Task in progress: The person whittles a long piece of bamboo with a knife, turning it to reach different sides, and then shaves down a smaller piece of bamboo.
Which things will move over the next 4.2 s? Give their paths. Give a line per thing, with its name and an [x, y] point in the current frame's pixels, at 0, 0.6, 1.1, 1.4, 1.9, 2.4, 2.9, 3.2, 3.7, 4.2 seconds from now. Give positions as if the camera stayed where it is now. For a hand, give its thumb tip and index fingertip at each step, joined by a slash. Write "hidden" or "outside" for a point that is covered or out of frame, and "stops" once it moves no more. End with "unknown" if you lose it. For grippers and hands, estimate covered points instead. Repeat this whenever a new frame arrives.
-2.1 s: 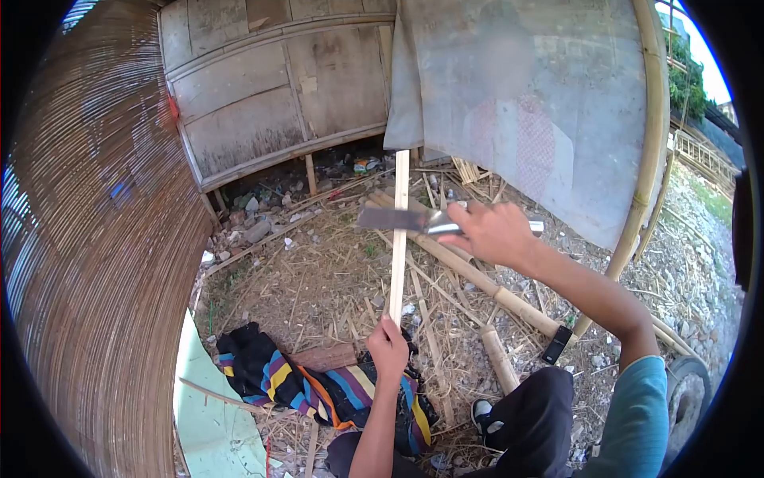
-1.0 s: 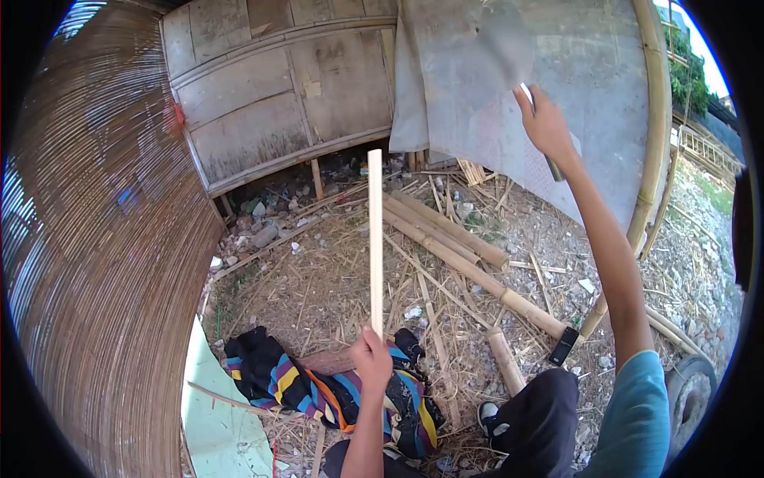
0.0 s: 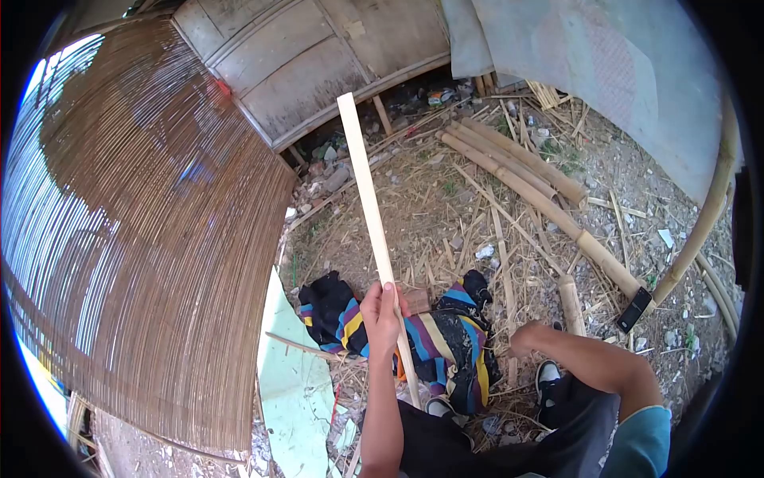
long flat bamboo strip: [380, 251] [312, 302] [358, 285] [353, 293] [412, 278] [431, 274] [418, 272] stops
knife with a metal handle: [511, 347] [509, 329] [501, 332] [489, 297] [421, 341] [453, 305] [420, 329] [430, 321] [421, 333] [456, 303]
left hand: [386, 279]/[398, 291] [274, 276]/[292, 268] [269, 287]/[299, 296] [247, 315]/[278, 317] [291, 337]/[348, 334] [302, 324]/[351, 328] [295, 307]/[343, 315] [307, 314]/[351, 321] [306, 311]/[348, 318] [316, 324]/[359, 322]
right hand: [512, 354]/[521, 348] [505, 338]/[523, 328] [504, 337]/[521, 329] [495, 310]/[511, 299] [414, 354]/[419, 338] [450, 305]/[451, 307] [415, 337]/[423, 322] [423, 326]/[429, 318] [422, 337]/[429, 329] [444, 299]/[447, 312]

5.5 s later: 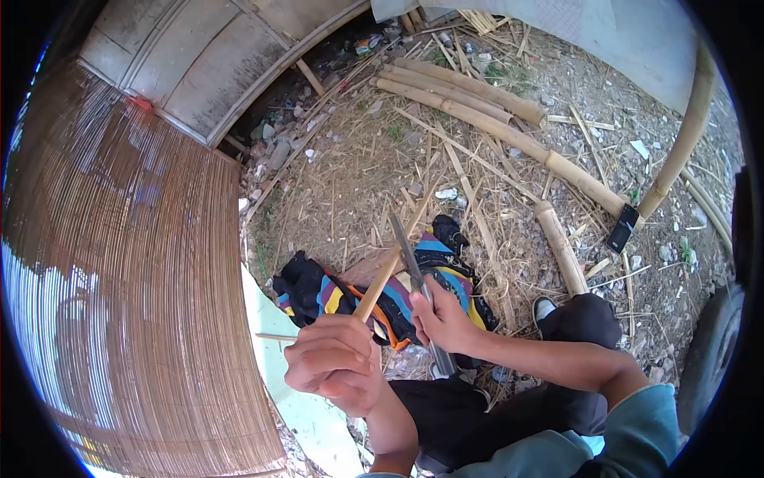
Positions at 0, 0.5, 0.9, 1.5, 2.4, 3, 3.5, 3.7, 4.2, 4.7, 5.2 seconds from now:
long flat bamboo strip: [387, 269] [374, 265] [375, 261] [379, 266] [370, 279] [375, 262] [358, 283] [374, 277] [388, 277] [411, 257] [404, 262]
knife with a metal handle: [420, 288] [412, 288] [411, 304] [414, 286] [404, 298] [400, 309] [394, 317] [396, 321] [420, 276] [424, 286] [435, 280]
left hand: [317, 383]/[356, 358] [280, 375]/[325, 353] [271, 367]/[316, 352] [290, 376]/[322, 360] [307, 382]/[331, 365] [321, 385]/[335, 368] [296, 379]/[318, 373] [334, 383]/[347, 375] [353, 382]/[359, 370] [395, 395]/[391, 371] [381, 395]/[382, 367]
right hand: [406, 304]/[414, 296] [394, 306]/[406, 294] [399, 298]/[412, 299] [409, 296]/[416, 291] [413, 295]/[409, 286] [399, 323]/[408, 322] [397, 333]/[389, 319] [399, 329]/[395, 322] [419, 298]/[417, 287] [426, 301]/[419, 291] [432, 304]/[434, 295]

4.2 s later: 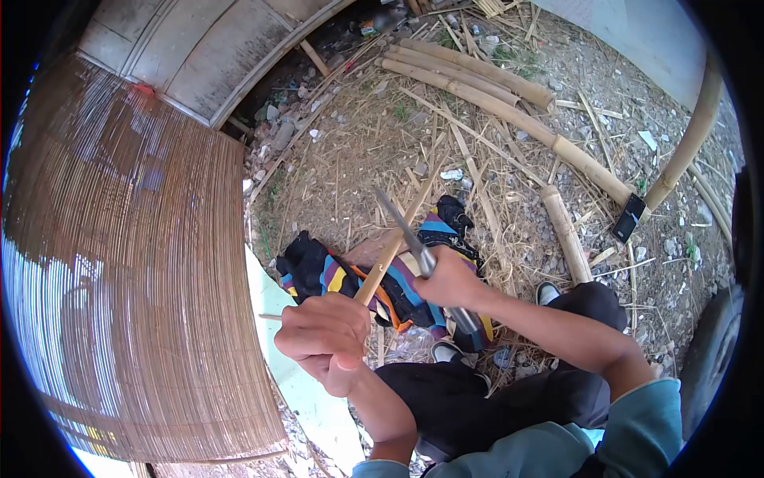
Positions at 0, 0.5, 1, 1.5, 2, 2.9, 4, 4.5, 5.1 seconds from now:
long flat bamboo strip: [388, 255] [412, 234] [404, 239] [401, 237] [408, 236] [377, 234] [426, 217] [432, 217] [400, 225]
knife with a metal handle: [423, 256] [427, 266] [438, 261] [440, 265] [446, 260] [412, 275] [418, 263] [413, 283] [411, 268]
left hand: [348, 364]/[356, 351] [392, 379]/[389, 353] [377, 378]/[380, 349] [373, 370]/[376, 348] [393, 377]/[393, 352] [299, 341]/[328, 339] [332, 360]/[362, 345] [357, 374]/[376, 349] [295, 352]/[328, 346]
right hand: [422, 279]/[420, 267] [428, 281]/[421, 271] [435, 285]/[437, 276] [439, 284]/[440, 278] [447, 275]/[445, 268] [412, 287]/[412, 283] [428, 273]/[428, 246] [423, 289]/[415, 290] [411, 264]/[415, 278]

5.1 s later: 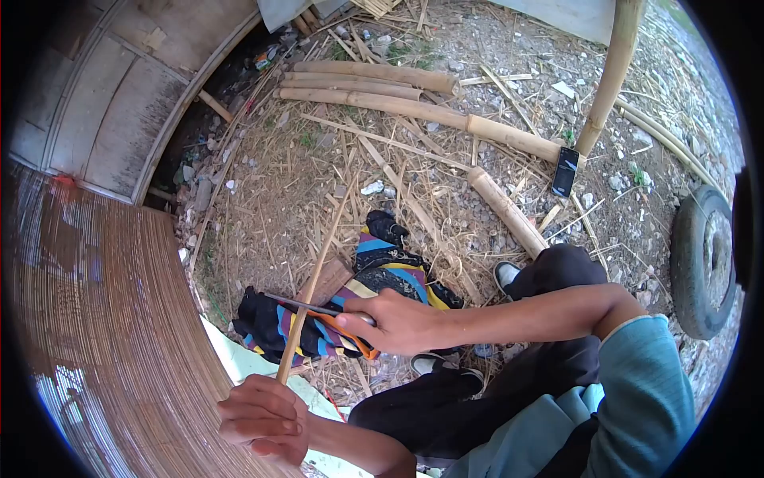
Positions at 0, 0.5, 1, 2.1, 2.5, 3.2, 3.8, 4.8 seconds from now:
long flat bamboo strip: [310, 288] [304, 295] [307, 298] [324, 299] [308, 304] [299, 300] [294, 312] [260, 308]
knife with a metal handle: [346, 315] [346, 293] [357, 284] [336, 320] [351, 288] [340, 343] [348, 344] [331, 340]
left hand: [253, 449]/[286, 430] [241, 442]/[271, 426] [239, 441]/[273, 426] [287, 450]/[308, 431] [267, 447]/[291, 423] [285, 457]/[305, 425] [284, 434]/[315, 409] [230, 426]/[271, 403]
right hand: [343, 315]/[356, 323] [337, 296]/[346, 295] [344, 280]/[350, 283] [328, 325]/[339, 322] [338, 277]/[360, 299] [345, 360]/[354, 344] [354, 356]/[357, 343] [333, 351]/[343, 340]

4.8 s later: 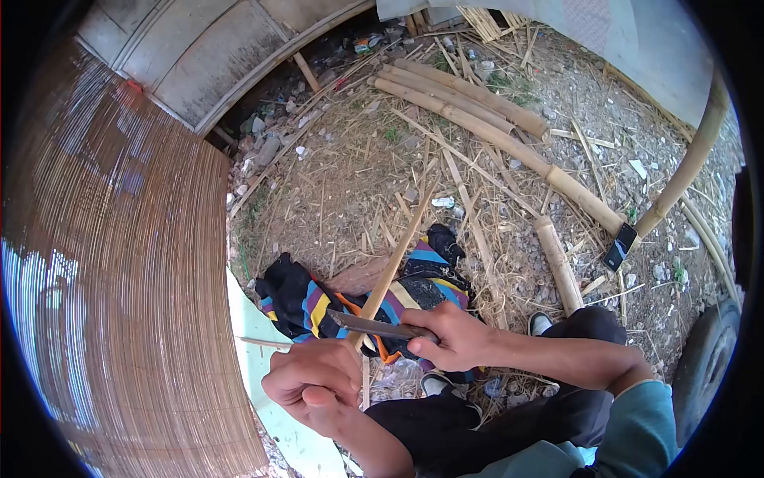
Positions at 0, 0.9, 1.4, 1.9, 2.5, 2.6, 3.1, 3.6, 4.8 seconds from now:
long flat bamboo strip: [387, 277] [404, 249] [374, 284] [404, 260] [384, 261] [376, 251] [357, 263] [384, 260] [387, 263]
knife with a metal handle: [403, 332] [389, 322] [402, 292] [409, 328] [404, 295] [407, 257] [372, 301] [396, 278] [423, 267]
left hand: [308, 402]/[347, 382] [235, 374]/[292, 377] [252, 378]/[311, 372] [295, 398]/[339, 377] [232, 347]/[279, 353] [222, 338]/[264, 345] [198, 336]/[236, 349] [221, 342]/[270, 353] [226, 350]/[279, 358]
right hand: [406, 343]/[412, 335] [394, 329]/[401, 325] [399, 296]/[408, 311] [412, 342]/[412, 329] [404, 299]/[402, 292] [396, 266]/[398, 268] [364, 308]/[374, 305] [390, 285]/[396, 276] [412, 277]/[421, 282]

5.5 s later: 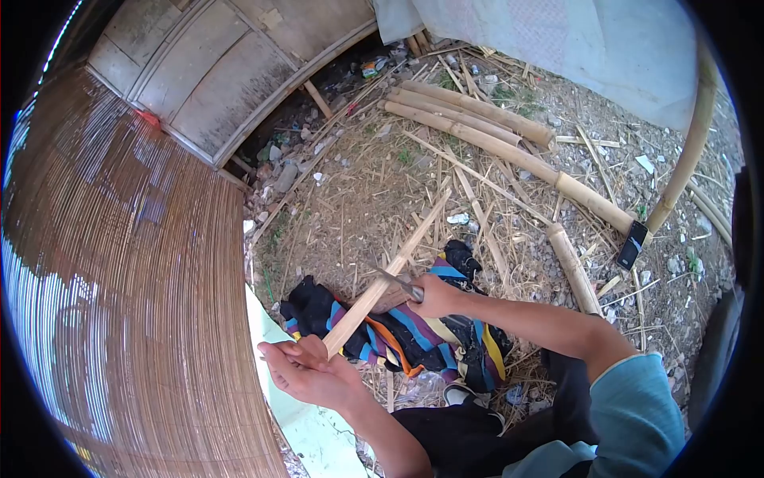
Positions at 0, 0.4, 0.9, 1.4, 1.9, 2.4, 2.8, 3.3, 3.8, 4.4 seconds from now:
long flat bamboo strip: [380, 284] [365, 296] [360, 309] [361, 310] [365, 305] [369, 300] [368, 295] [361, 304] [377, 298] [383, 294]
knife with a metal handle: [412, 290] [381, 333] [396, 319] [411, 310] [398, 312] [413, 286] [396, 303] [403, 310] [418, 285] [392, 310]
left hand: [254, 345]/[294, 355] [245, 350]/[272, 359] [257, 347]/[289, 357] [254, 352]/[287, 364] unknown
right hand: [412, 302]/[413, 294] [396, 335]/[389, 327] [397, 327]/[394, 319] [410, 318]/[410, 311] [398, 324]/[398, 317] [407, 301]/[411, 293] [401, 311]/[401, 305] [398, 316]/[406, 310] [412, 303]/[422, 301] [398, 324]/[397, 316]

